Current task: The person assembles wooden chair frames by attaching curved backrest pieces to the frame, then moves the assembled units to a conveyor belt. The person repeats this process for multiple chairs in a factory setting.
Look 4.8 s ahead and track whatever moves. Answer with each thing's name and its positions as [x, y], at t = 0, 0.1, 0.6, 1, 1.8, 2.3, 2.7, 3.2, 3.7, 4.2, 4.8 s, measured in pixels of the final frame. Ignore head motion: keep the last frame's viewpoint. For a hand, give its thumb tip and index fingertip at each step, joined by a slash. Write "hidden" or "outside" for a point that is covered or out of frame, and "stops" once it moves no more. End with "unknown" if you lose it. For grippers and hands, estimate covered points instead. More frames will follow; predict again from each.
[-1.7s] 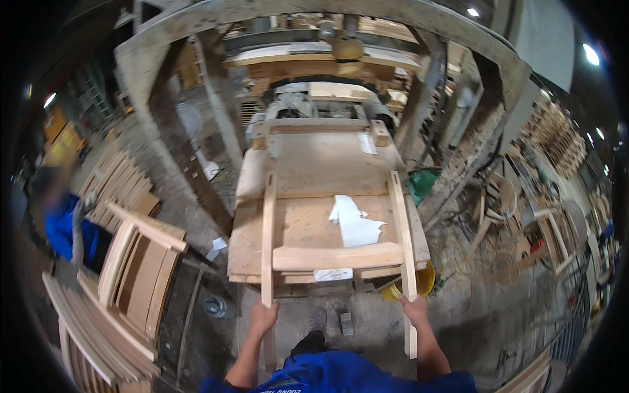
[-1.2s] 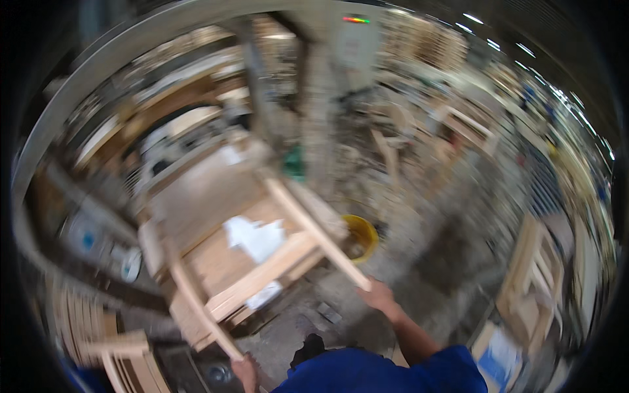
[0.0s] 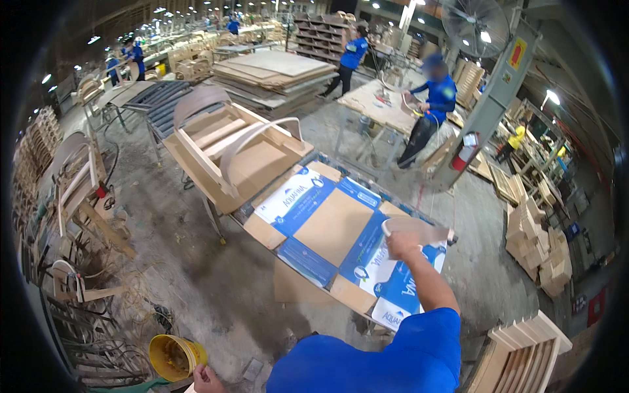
light wooden H-shaped chair frame: [191, 389] [189, 386] outside stops
curved brown wooden backrest: [419, 231] [413, 213] [276, 195] [178, 293] hidden hidden hidden hidden hidden hidden hidden
left hand: [208, 365]/[200, 365] [206, 366]/[199, 365] [229, 336]/[204, 328] [186, 372]/[185, 370] unknown
right hand: [391, 246]/[394, 245] [410, 210]/[418, 212] [368, 188]/[370, 196] [236, 233]/[230, 235] outside unknown

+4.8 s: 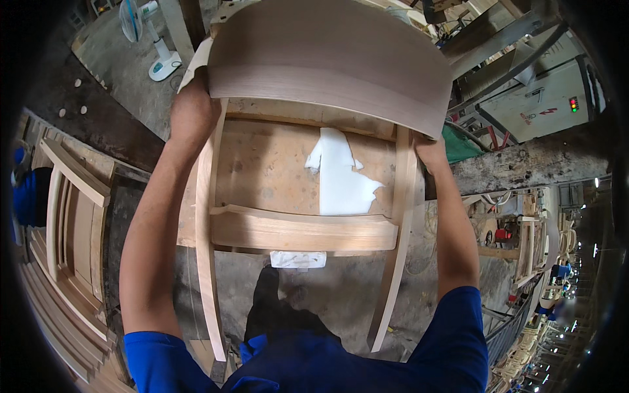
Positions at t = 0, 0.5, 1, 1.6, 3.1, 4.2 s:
light wooden H-shaped chair frame: [305, 231] [305, 231] [305, 231] [311, 183] [314, 89] [317, 88]
curved brown wooden backrest: [329, 59] [325, 59] [325, 63] [338, 15] outside outside
left hand: [213, 83]/[209, 71] [208, 92]/[204, 72] [211, 129]/[189, 107] [208, 286]/[217, 287] [200, 173]/[210, 186] [201, 174]/[211, 185]
right hand: [414, 128]/[417, 124] [454, 72]/[475, 67] [417, 193]/[437, 175] [395, 282]/[385, 285] [395, 212]/[389, 215] [400, 212]/[395, 213]

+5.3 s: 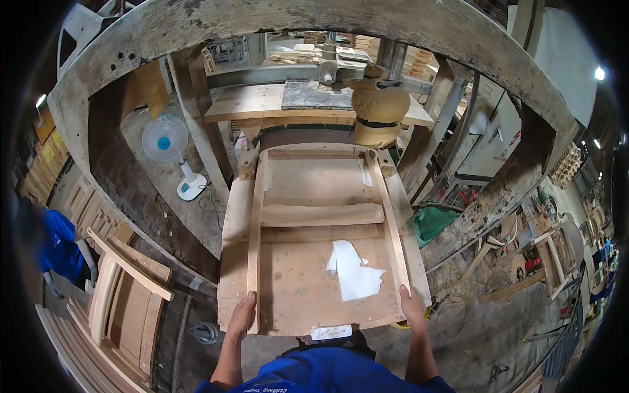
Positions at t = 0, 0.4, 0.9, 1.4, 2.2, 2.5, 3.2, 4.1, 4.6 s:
curved brown wooden backrest: [313, 138] [310, 138] [299, 140] [303, 140] [300, 136] [338, 136] [334, 139] [314, 143] [323, 141]
left hand: [251, 292]/[262, 300] [248, 292]/[261, 305] [246, 292]/[258, 305] [247, 293]/[260, 306] [248, 292]/[260, 304] [246, 293]/[258, 305] [247, 289]/[259, 304] [251, 284]/[261, 301] [238, 289]/[251, 306]
right hand: [402, 286]/[401, 289] [401, 286]/[399, 290] [403, 287]/[401, 292] [402, 287]/[401, 292] [402, 287]/[400, 290] [399, 286]/[394, 292] [403, 287]/[391, 292] [401, 283]/[393, 291] [404, 292]/[394, 301]

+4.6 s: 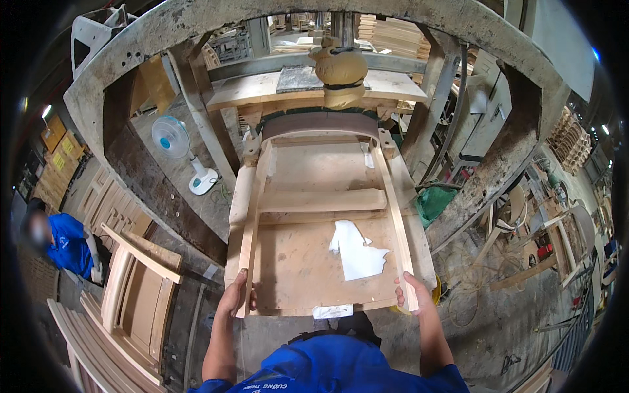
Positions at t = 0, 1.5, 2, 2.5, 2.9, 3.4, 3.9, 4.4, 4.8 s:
light wooden H-shaped chair frame: [322, 200] [317, 256] [331, 252] [359, 302] [391, 366] [527, 388] hidden hidden hidden
curved brown wooden backrest: [319, 124] [318, 157] [321, 152] [351, 177] [436, 254] hidden hidden hidden hidden
left hand: [242, 270]/[255, 287] [267, 260]/[280, 268] [279, 244]/[295, 246] [274, 293]/[295, 291] [322, 342]/[337, 341] [522, 388]/[528, 381] [554, 325]/[561, 310] [553, 340]/[556, 334] [564, 352]/[565, 345]
right hand: [407, 272]/[397, 281] [381, 330]/[391, 327] [377, 317]/[383, 320] [389, 364]/[394, 361] outside outside unknown

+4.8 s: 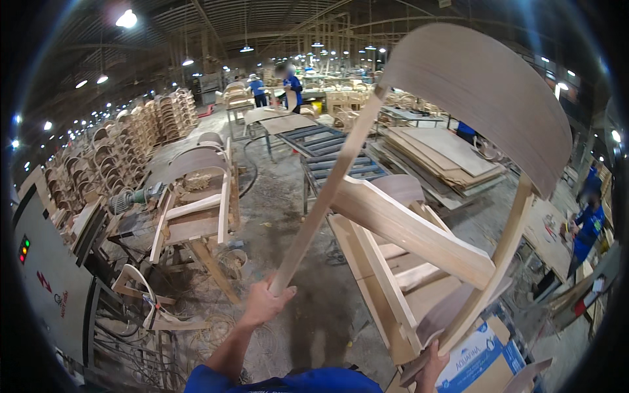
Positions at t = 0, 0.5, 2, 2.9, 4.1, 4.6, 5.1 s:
light wooden H-shaped chair frame: [413, 232] [413, 244] [431, 242] [430, 242] [438, 241] [437, 239] [446, 243]
curved brown wooden backrest: [486, 88] [463, 153] [474, 203] [472, 204] [480, 207] [480, 205] [492, 214]
left hand: [295, 289]/[285, 276] [318, 265]/[314, 263] [365, 230]/[363, 226] [356, 232]/[356, 229] [360, 228]/[358, 221] [359, 228]/[357, 220] [381, 249]/[380, 240]
right hand: [435, 339]/[438, 338] [423, 339]/[426, 342] [401, 307]/[411, 314] [400, 309]/[412, 313] [394, 304]/[413, 312] [392, 304]/[410, 311] [381, 325]/[399, 320]

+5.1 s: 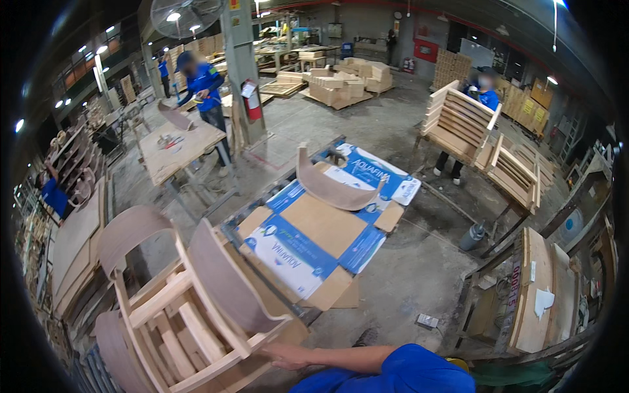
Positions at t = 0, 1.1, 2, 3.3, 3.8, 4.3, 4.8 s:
light wooden H-shaped chair frame: [515, 167] [515, 167] [521, 152] [520, 193] [507, 248] [538, 274] [534, 278]
left hand: [186, 380]/[176, 380] [414, 239]/[411, 245] [492, 161]/[483, 162] [483, 179]/[480, 180] [475, 209]/[473, 207] [514, 242]/[510, 240] [517, 235]/[524, 229]
right hand: [270, 364]/[259, 347] [438, 312]/[437, 315] [534, 203]/[537, 205] [521, 234]/[524, 243] [481, 292]/[475, 301] [508, 317]/[502, 327] [483, 303]/[473, 316]

